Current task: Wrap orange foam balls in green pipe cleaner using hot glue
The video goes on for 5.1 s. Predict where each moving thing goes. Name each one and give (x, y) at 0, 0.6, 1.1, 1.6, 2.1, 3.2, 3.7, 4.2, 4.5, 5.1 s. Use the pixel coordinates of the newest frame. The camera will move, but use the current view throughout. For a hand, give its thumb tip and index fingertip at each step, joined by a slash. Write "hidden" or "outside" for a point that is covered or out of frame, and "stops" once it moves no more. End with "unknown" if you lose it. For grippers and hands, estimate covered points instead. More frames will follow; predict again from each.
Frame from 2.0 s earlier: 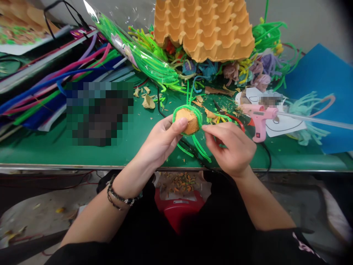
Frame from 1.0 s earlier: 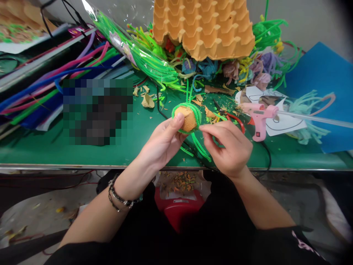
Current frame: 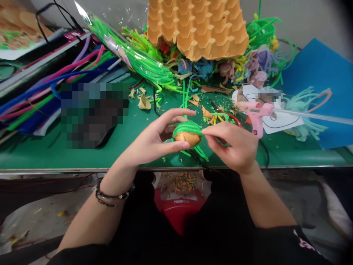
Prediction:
orange foam ball: (187, 136) (188, 133) (188, 130) (187, 126) (184, 119) (187, 129) (189, 128) (188, 125) (187, 125) (192, 128)
green pipe cleaner: (190, 128) (191, 123) (192, 119) (192, 115) (192, 110) (191, 119) (192, 117) (191, 114) (188, 115) (196, 118)
left hand: (189, 147)/(194, 115) (192, 139)/(191, 113) (191, 133)/(188, 112) (191, 127)/(187, 107) (186, 117)/(182, 105) (192, 132)/(193, 109) (195, 134)/(190, 107) (196, 132)/(186, 105) (198, 134)/(183, 105) (198, 132)/(192, 104)
right hand: (205, 135)/(199, 136) (204, 134)/(198, 133) (206, 134)/(198, 132) (206, 131)/(198, 130) (202, 131)/(198, 122) (206, 133)/(199, 131) (206, 131)/(201, 126) (206, 130)/(200, 130) (206, 129)/(199, 131) (192, 138)/(198, 115)

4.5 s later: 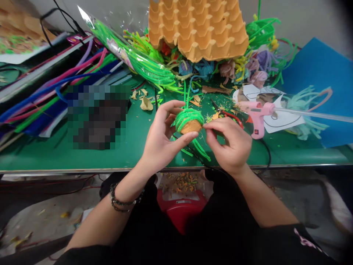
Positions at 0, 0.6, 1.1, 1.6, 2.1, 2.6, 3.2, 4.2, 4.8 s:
orange foam ball: (190, 125) (195, 127) (195, 132) (199, 139) (201, 149) (198, 137) (177, 113) (189, 122) (189, 123)
green pipe cleaner: (191, 116) (198, 118) (197, 123) (207, 130) (208, 140) (204, 119) (173, 97) (187, 106) (188, 109)
pink hot glue gun: (258, 113) (258, 113) (258, 113) (258, 113) (258, 113) (258, 113) (258, 111) (254, 116) (248, 117)
left hand: (201, 134)/(186, 105) (201, 131)/(195, 104) (201, 138)/(197, 116) (203, 145)/(204, 131) (205, 157)/(207, 143) (202, 141)/(199, 131) (179, 116)/(166, 105) (194, 129)/(180, 106) (195, 131)/(181, 107)
right hand: (209, 129)/(202, 131) (195, 138)/(200, 115) (201, 138)/(196, 119) (218, 129)/(212, 122) (217, 133)/(210, 139) (235, 118)/(229, 113) (247, 125)/(256, 127) (229, 125)/(236, 124) (231, 130)/(239, 131)

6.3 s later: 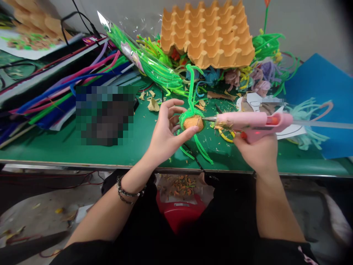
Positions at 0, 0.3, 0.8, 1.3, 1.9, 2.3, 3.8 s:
orange foam ball: (192, 122) (190, 120) (188, 118) (187, 117) (186, 116) (186, 116) (189, 120)
green pipe cleaner: (191, 110) (187, 108) (184, 106) (183, 106) (181, 105) (180, 104) (190, 128)
pink hot glue gun: (254, 123) (251, 123) (249, 123) (249, 124) (243, 127) (241, 128) (252, 147)
left hand: (197, 129)/(184, 106) (196, 126)/(182, 106) (194, 122)/(178, 103) (192, 120)/(178, 104) (191, 118)/(177, 104) (190, 117)/(177, 105) (186, 111)/(189, 115)
right hand: (235, 135)/(244, 141) (238, 135)/(243, 136) (237, 136)/(241, 138) (235, 137)/(243, 141) (232, 138)/(233, 136) (231, 139)/(228, 135) (249, 129)/(252, 132)

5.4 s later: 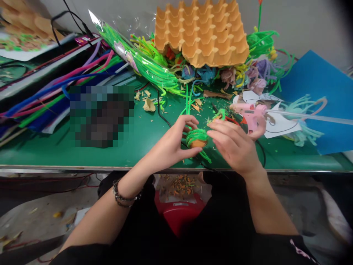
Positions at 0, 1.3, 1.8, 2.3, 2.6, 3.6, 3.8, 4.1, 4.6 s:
orange foam ball: (197, 141) (202, 145) (202, 144) (202, 143) (202, 143) (202, 140) stops
green pipe cleaner: (199, 135) (208, 140) (208, 138) (207, 137) (208, 136) (207, 134) (207, 134) (209, 132) (208, 130)
left hand: (201, 149)/(198, 126) (206, 151)/(210, 140) (206, 152)/(209, 141) (206, 151)/(207, 139) (205, 152)/(205, 138) (206, 152)/(204, 138) (205, 153)/(204, 138) (209, 150)/(199, 135) (209, 146)/(194, 131)
right hand: (214, 138)/(204, 134) (218, 143)/(215, 146) (222, 146)/(213, 143) (220, 145)/(212, 143) (222, 142)/(219, 142) (220, 144)/(215, 144) (219, 144)/(214, 144) (221, 143)/(218, 142) (222, 145)/(217, 142)

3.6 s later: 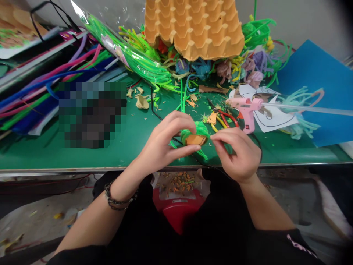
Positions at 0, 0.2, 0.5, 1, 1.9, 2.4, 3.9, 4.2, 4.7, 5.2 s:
green pipe cleaner: (200, 130) (200, 130) (202, 128) (201, 125) (198, 122) (199, 122) (201, 131) stops
left hand: (200, 149)/(197, 134) (199, 150)/(197, 134) (202, 146)/(192, 131) (202, 142)/(187, 128) (195, 134)/(184, 122) (198, 135)/(184, 124) (203, 151)/(189, 131) stops

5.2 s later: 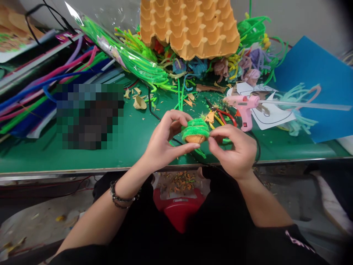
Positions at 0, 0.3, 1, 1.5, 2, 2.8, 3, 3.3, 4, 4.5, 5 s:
orange foam ball: (195, 134) (195, 133) (188, 133) (188, 132) (192, 136) (193, 137) (193, 134) (192, 131) (194, 131) stops
green pipe cleaner: (197, 129) (196, 128) (192, 126) (192, 124) (194, 129) (195, 132) (196, 127) (195, 123) stops
left hand: (201, 148)/(185, 128) (200, 147)/(187, 125) (193, 140)/(189, 113) (192, 138)/(190, 112) (195, 146)/(198, 117) (198, 148)/(201, 123) (199, 145)/(197, 120) (198, 139)/(196, 118) (199, 140)/(196, 118) (197, 137)/(194, 116) (198, 138)/(193, 117)
right hand: (210, 136)/(208, 139) (209, 135)/(208, 139) (213, 133)/(210, 130) (211, 135)/(206, 137) (208, 137)/(209, 142) (208, 137)/(215, 147) (212, 135)/(212, 132) (213, 134)/(210, 136) (211, 135)/(208, 136) (209, 136)/(207, 132) (211, 135)/(206, 135)

